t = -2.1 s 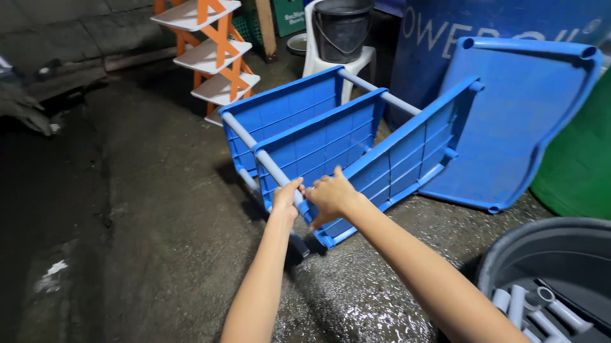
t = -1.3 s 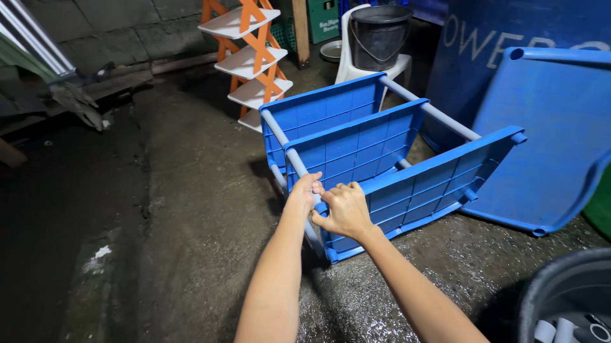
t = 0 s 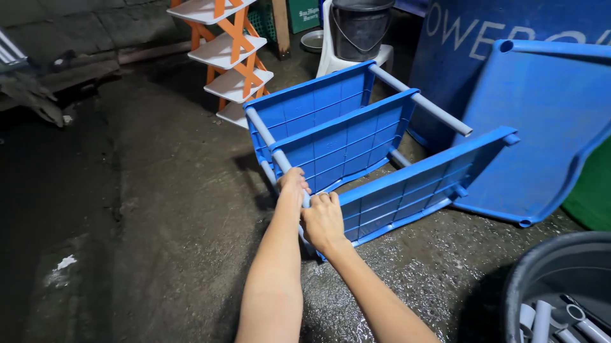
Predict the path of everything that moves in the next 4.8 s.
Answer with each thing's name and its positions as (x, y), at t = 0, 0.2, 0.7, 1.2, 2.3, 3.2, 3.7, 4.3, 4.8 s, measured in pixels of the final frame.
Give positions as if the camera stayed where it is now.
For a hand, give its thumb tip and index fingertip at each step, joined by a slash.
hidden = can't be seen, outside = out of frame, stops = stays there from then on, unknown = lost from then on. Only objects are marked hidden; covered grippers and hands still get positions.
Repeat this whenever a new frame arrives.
blue plastic shelf rack with gray posts: (329, 133) (334, 135) (343, 136) (331, 127) (338, 129) (341, 129) (292, 122) (291, 133) (291, 133)
blue plastic shelf tray: (415, 191) (418, 197) (433, 207) (426, 180) (424, 179) (413, 189) (430, 219) (497, 200) (608, 193)
gray plastic tube: (290, 174) (295, 177) (303, 177) (316, 153) (313, 146) (315, 151) (285, 156) (299, 175) (299, 175)
left hand: (302, 172)/(299, 174) (306, 172)/(302, 174) (313, 170)/(309, 172) (322, 136)/(321, 144) (325, 139)/(315, 147) (323, 141)/(318, 145) (280, 146)/(282, 148) (396, 171)/(380, 152) (514, 177)/(510, 140)
right hand: (306, 219)/(304, 217) (307, 217)/(305, 216) (311, 221)/(309, 217) (331, 200)/(367, 184) (342, 199)/(337, 157) (332, 183)/(346, 183) (331, 240)/(337, 236) (492, 127)/(495, 134) outside

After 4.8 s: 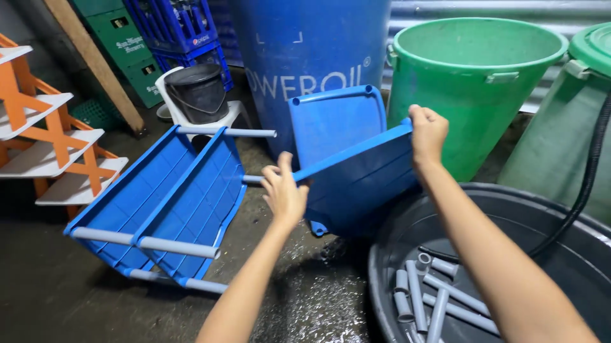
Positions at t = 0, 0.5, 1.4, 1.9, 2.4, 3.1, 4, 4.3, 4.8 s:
blue plastic shelf tray: (358, 181) (306, 156) (316, 154) (306, 146) (301, 129) (295, 112) (292, 117) (286, 120) (306, 121)
left hand: (305, 188)/(289, 161) (255, 132)/(233, 99) (292, 143)/(280, 131) (286, 132)/(268, 121) (287, 134)/(283, 126) (288, 133)/(269, 128) (269, 134)/(257, 124) (271, 122)/(254, 118) (280, 114)/(275, 116)
right hand: (410, 106)/(410, 123) (348, 83)/(346, 90) (332, 176)/(341, 169) (329, 208)/(343, 206) (324, 192)/(338, 197) (320, 180)/(330, 176) (308, 163)/(317, 152) (345, 165)/(351, 164) (350, 172)/(352, 173)

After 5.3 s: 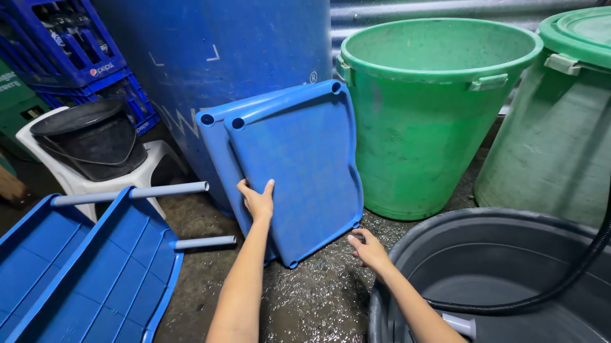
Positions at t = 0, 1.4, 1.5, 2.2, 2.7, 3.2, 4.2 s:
blue plastic shelf rack with gray posts: (86, 272) outside (14, 342) (71, 325) outside outside outside
blue plastic shelf tray: (298, 171) (304, 182) stops
gray plastic tube: hidden outside outside (225, 334) (251, 300) (360, 264) hidden
gray plastic tube: (170, 190) (170, 190) (170, 190) (170, 190) (170, 190) (170, 190) (327, 254)
left hand: (272, 183)/(246, 182) outside outside outside outside outside (247, 269)/(243, 265)
right hand: (350, 238)/(353, 233) outside outside outside outside/(231, 333) (350, 290)/(359, 285) (333, 289)/(347, 279)

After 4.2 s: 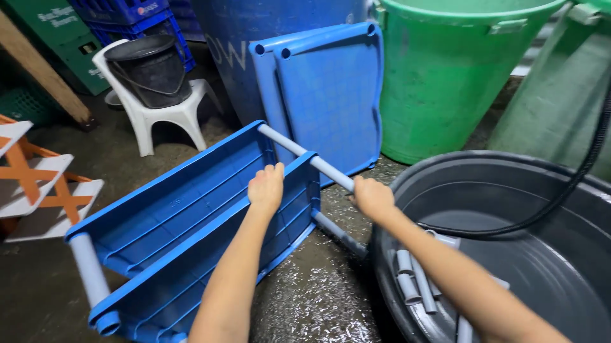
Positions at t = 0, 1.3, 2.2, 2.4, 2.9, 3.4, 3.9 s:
blue plastic shelf rack with gray posts: (196, 238) (184, 212) (146, 206) (148, 216) (180, 204) (171, 206) (140, 251)
gray plastic tube: (340, 234) (301, 143) (258, 161) (268, 159) (390, 181) hidden hidden
gray plastic tube: (127, 336) (127, 336) (127, 336) (127, 336) (127, 336) (127, 336) (282, 231)
left hand: (280, 177)/(277, 174) (140, 175)/(105, 146) (206, 145)/(198, 136) (209, 148)/(210, 141) (194, 145)/(171, 138) (103, 189)/(64, 187) (68, 255)/(76, 230)
right hand: (346, 199)/(358, 192) (308, 159)/(319, 148) (259, 182)/(275, 184) (259, 178)/(275, 174) (379, 191)/(389, 196) (335, 166)/(347, 157) (284, 193)/(291, 208)

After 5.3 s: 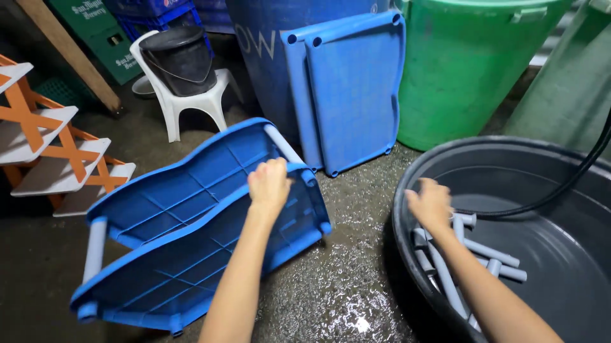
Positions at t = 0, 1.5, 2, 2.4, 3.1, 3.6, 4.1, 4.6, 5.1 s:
blue plastic shelf rack with gray posts: (200, 233) (227, 202) (251, 182) (245, 177) (230, 189) (225, 189) (245, 171) (228, 179) (232, 197)
left hand: (291, 181)/(283, 170) (327, 194)/(304, 175) (199, 134)/(190, 113) (192, 108)/(189, 99) (141, 146)/(131, 140) (230, 109)/(226, 94) (247, 92)/(246, 91) (219, 78)/(222, 74) (115, 178)/(114, 150)
right hand: (406, 192)/(420, 183) (280, 136)/(288, 143) (242, 163)/(252, 172) (233, 162)/(246, 167) (295, 120)/(299, 118) (266, 139)/(275, 142) (283, 136)/(294, 139) (306, 115)/(299, 125) (298, 150)/(309, 140)

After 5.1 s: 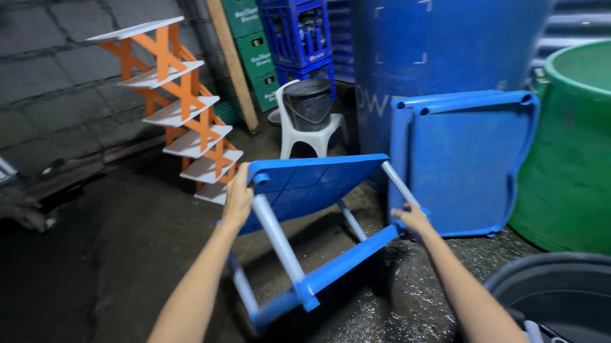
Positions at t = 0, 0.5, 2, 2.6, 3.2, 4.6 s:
blue plastic shelf rack with gray posts: (315, 229) (307, 235) (309, 240) (303, 244) (322, 250) (340, 201)
left hand: (243, 185)/(250, 166) (216, 223)/(225, 214) (354, 178)/(352, 176) (351, 177)/(352, 172) (387, 183)/(380, 174) (303, 149)/(305, 118)
right hand: (391, 207)/(406, 200) (374, 218)/(385, 213) (382, 200)/(384, 207) (387, 191)/(386, 199) (391, 197)/(396, 202) (411, 186)/(407, 201)

